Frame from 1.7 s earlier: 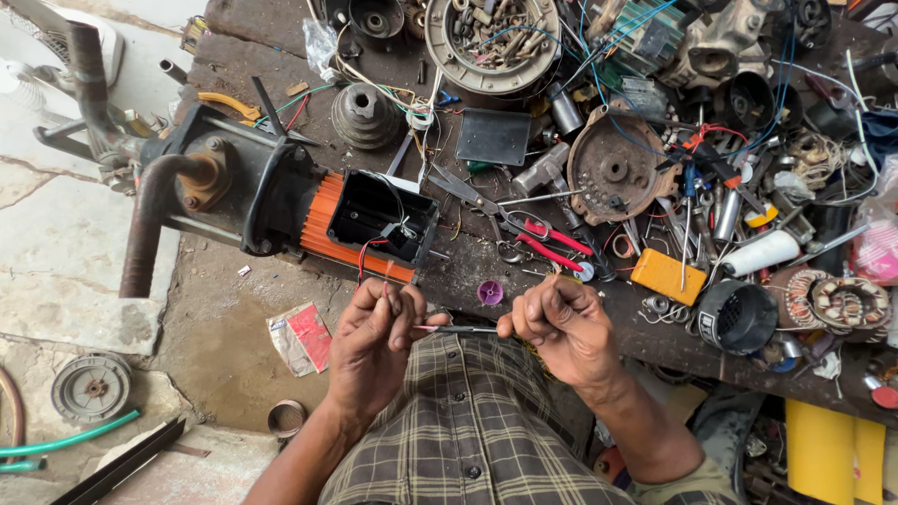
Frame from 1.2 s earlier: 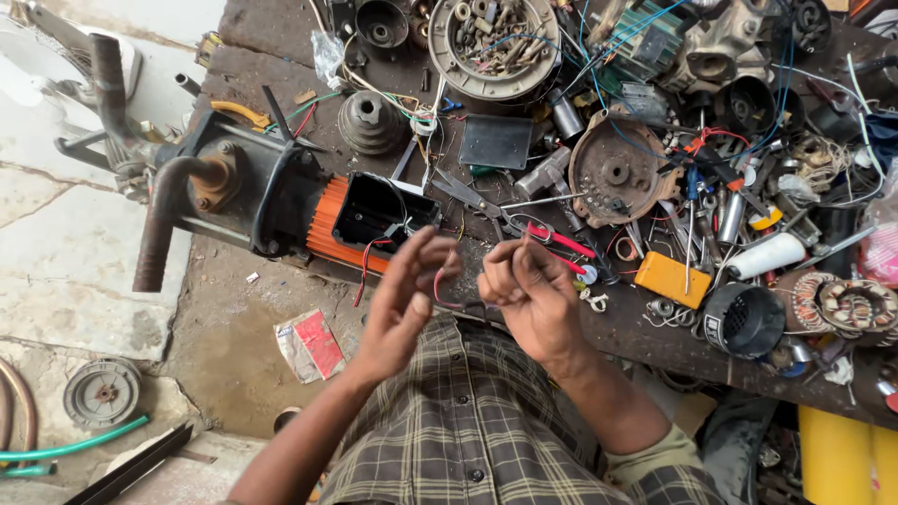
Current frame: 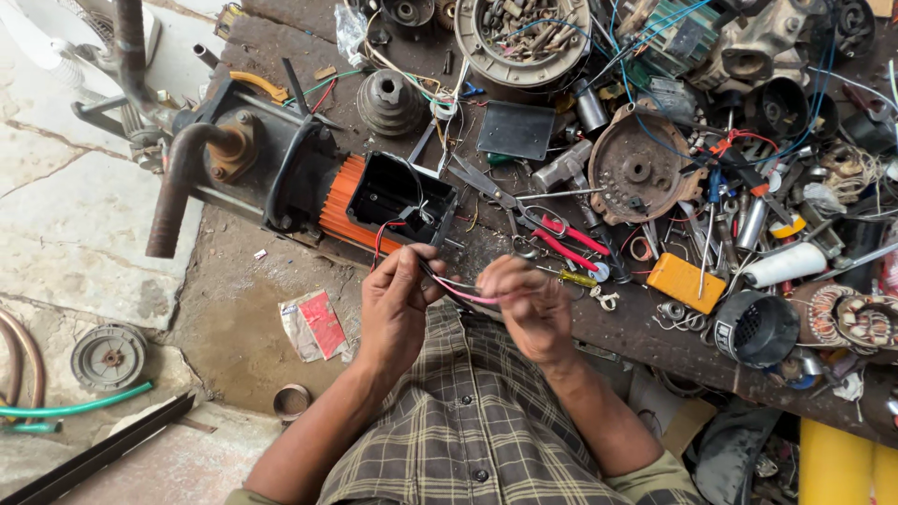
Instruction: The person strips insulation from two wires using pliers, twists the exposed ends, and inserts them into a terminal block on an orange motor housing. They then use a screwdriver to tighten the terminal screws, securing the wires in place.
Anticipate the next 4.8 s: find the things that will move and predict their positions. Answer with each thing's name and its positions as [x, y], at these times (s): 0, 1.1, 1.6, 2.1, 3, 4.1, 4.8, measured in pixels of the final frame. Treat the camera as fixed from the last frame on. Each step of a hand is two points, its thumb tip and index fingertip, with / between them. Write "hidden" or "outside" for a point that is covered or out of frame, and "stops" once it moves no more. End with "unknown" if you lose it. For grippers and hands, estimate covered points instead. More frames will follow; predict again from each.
black cable with pink and black wires: [446, 285] [442, 304] [468, 283] [443, 273] [478, 311] [468, 257] [506, 249]
large metal scissors: [505, 201] [505, 201] [505, 201] [505, 201] [505, 201] [532, 232] [550, 280]
left hand: [401, 253]/[428, 251] [408, 268]/[427, 274] [460, 284]/[463, 293] [425, 255]/[445, 258] [482, 285]/[482, 303] [465, 264]/[469, 279] [502, 259]/[496, 276]
right hand: [512, 313]/[499, 286] [479, 356]/[466, 364] [519, 302]/[511, 290] [458, 345]/[454, 317] [496, 264]/[494, 263] [528, 269]/[544, 232] [559, 342]/[534, 276]

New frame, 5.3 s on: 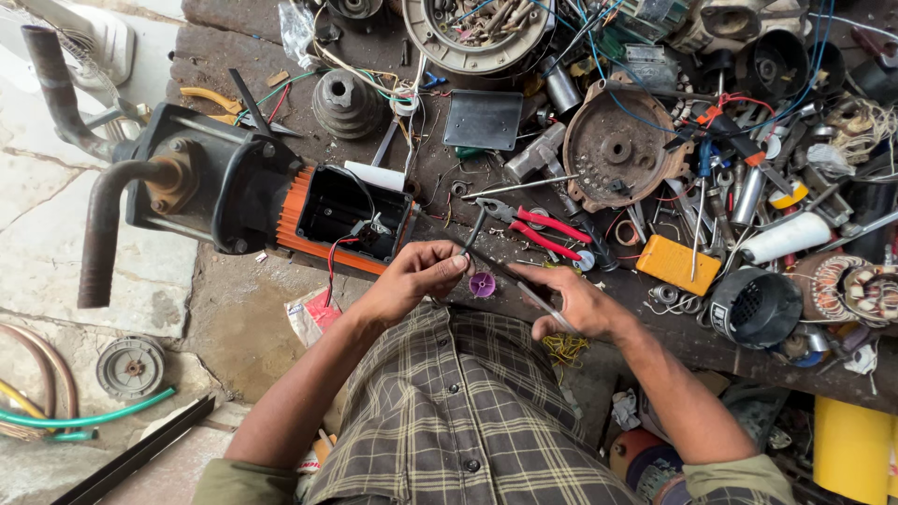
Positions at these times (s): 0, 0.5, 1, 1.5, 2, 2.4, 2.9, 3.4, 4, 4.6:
black cable with pink and black wires: [466, 250] [464, 256] [460, 272] [455, 283] [448, 289] [414, 254] [430, 248] [410, 263] [446, 309] [507, 335]
large metal scissors: [514, 281] [505, 289] [530, 223] [500, 227] [466, 215] [493, 259] [487, 257] [558, 200] [558, 179] [524, 176]
left hand: [464, 258]/[461, 278] [461, 266]/[446, 287] [461, 285]/[472, 265] [455, 292]/[445, 279] [446, 302]/[452, 289] [407, 265]/[417, 252] [428, 278]/[437, 265] [410, 283]/[424, 268] [433, 327]/[444, 326] [499, 352]/[503, 338]
right hand: [535, 346]/[506, 264] [519, 348]/[495, 276] [510, 283]/[505, 252] [471, 298]/[480, 262] [447, 261]/[459, 223] [499, 281]/[530, 226] [504, 282]/[522, 224] [539, 248]/[573, 204] [581, 219]/[582, 191] [540, 219]/[544, 210]

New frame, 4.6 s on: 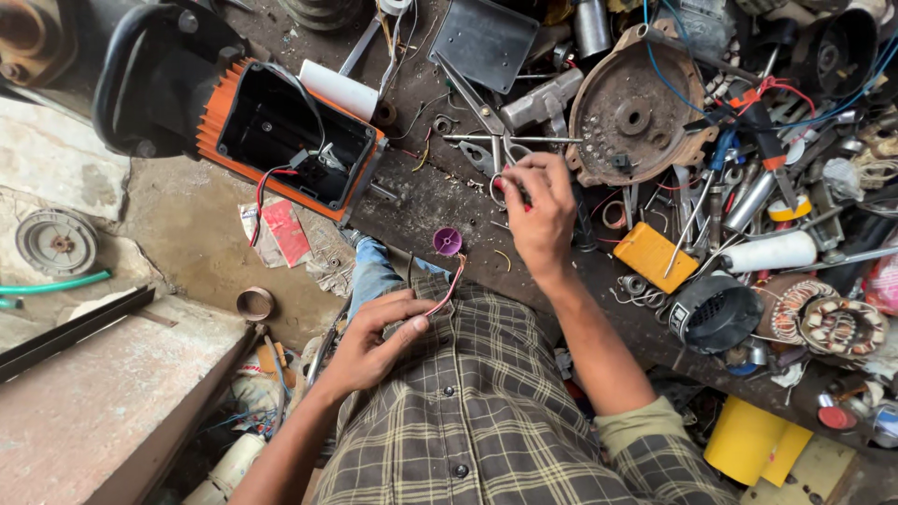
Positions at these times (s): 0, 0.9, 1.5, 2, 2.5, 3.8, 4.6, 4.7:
black cable with pink and black wires: [438, 306] [443, 308] [431, 340] [366, 331] [352, 356] [425, 249] [433, 238] [431, 242]
large metal scissors: [492, 123] [430, 156] stops
small black rubber cable grommet: hidden hidden hidden hidden hidden [650, 176] [483, 213] [477, 214]
left hand: [424, 323]/[434, 308] [424, 316]/[426, 311] [418, 347]/[426, 338] [354, 335]/[359, 331] [335, 359]/[329, 356] [413, 259]/[416, 249] [427, 250]/[430, 232] [424, 254]/[427, 234]
right hand: [503, 179]/[508, 169] [466, 312]/[464, 298] [439, 341]/[450, 336] [397, 349]/[394, 333] [357, 362]/[359, 361] [581, 177]/[596, 163] [477, 232]/[479, 188] [467, 229]/[472, 191]

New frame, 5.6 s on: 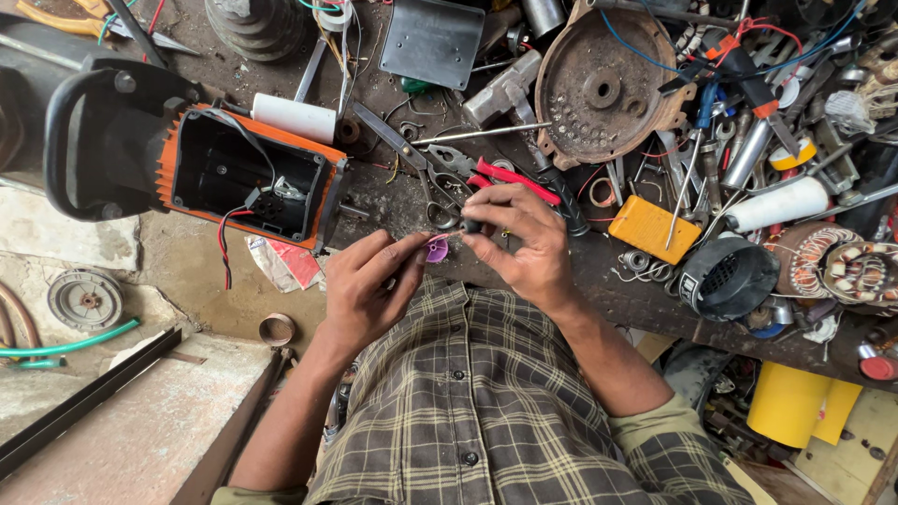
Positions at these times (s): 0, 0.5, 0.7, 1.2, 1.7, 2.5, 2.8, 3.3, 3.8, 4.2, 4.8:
black cable with pink and black wires: [429, 243] [429, 244] [430, 244] [431, 241] [434, 247] [424, 254] [427, 244] [423, 248] [430, 262] [428, 272] [403, 267]
small black rubber cable grommet: [473, 226] [470, 228] [467, 230] [460, 236] [449, 247] [440, 247] [438, 245] [417, 239] [425, 258] [422, 267] hidden
left hand: [421, 252]/[423, 233] [421, 256]/[421, 236] [423, 259]/[424, 237] [425, 258]/[427, 233] [428, 259]/[426, 242] [429, 269]/[414, 250] [422, 258]/[414, 237] [416, 255]/[406, 247] [425, 269]/[433, 249] [409, 275]/[430, 259] [388, 274]/[407, 261]
right hand: [464, 237]/[468, 211] [466, 243]/[464, 218] [465, 244]/[460, 220] [453, 247]/[451, 223] [444, 257]/[439, 234] [434, 265]/[430, 244] [429, 274]/[426, 224] [430, 255]/[434, 235] [422, 260]/[432, 251] [448, 272]/[447, 267] [403, 291]/[394, 262]

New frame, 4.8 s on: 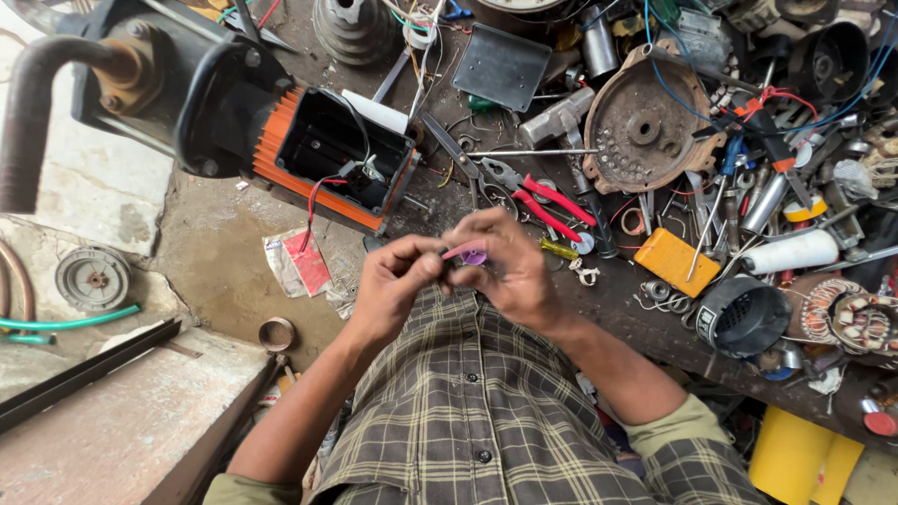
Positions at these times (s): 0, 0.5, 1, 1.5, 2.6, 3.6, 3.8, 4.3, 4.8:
black cable with pink and black wires: [455, 252] [378, 323] [312, 248] [315, 217] [341, 240] [378, 256] [364, 258] [377, 244] [369, 242]
left hand: [436, 261]/[450, 253] [383, 347]/[382, 321] [320, 279]/[324, 248] [296, 232]/[301, 224] [318, 245]/[340, 245] [360, 268]/[369, 251] [361, 266]/[369, 252] [354, 256]/[357, 237] [360, 256]/[364, 234]
right hand: [463, 267]/[454, 244] [382, 313]/[383, 304] [315, 253]/[309, 245] [336, 226]/[327, 221] [422, 200]/[428, 176] [392, 261]/[393, 241] [382, 265]/[360, 256] [396, 241]/[407, 251] [366, 249]/[373, 232]

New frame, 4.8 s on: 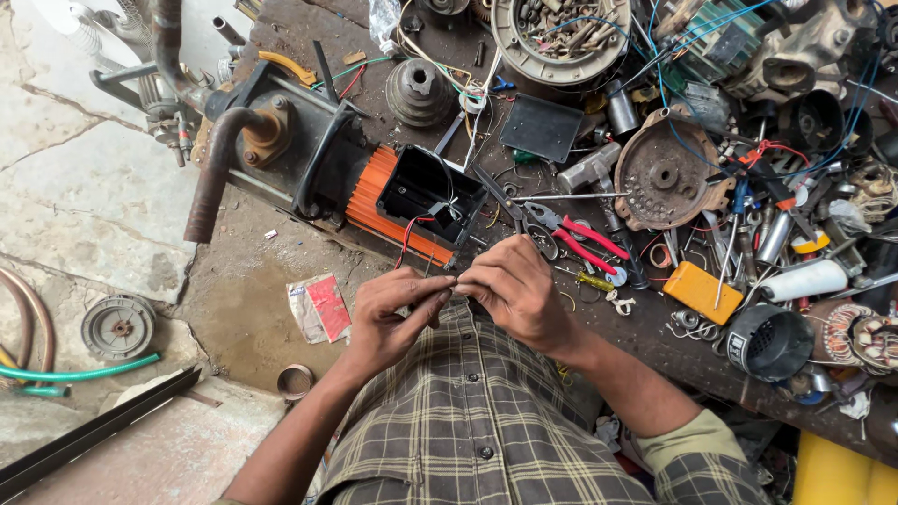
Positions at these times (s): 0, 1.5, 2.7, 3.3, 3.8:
black cable with pink and black wires: [455, 285] [467, 261] [461, 292] stops
left hand: [443, 297]/[450, 278] [457, 276]/[470, 262] [452, 308]/[451, 309] [460, 307]/[458, 295] [457, 310]/[460, 299]
right hand: [453, 291]/[463, 275] [471, 272]/[473, 253] [469, 308]/[469, 293] [472, 307]/[477, 296] [468, 305]/[475, 301]

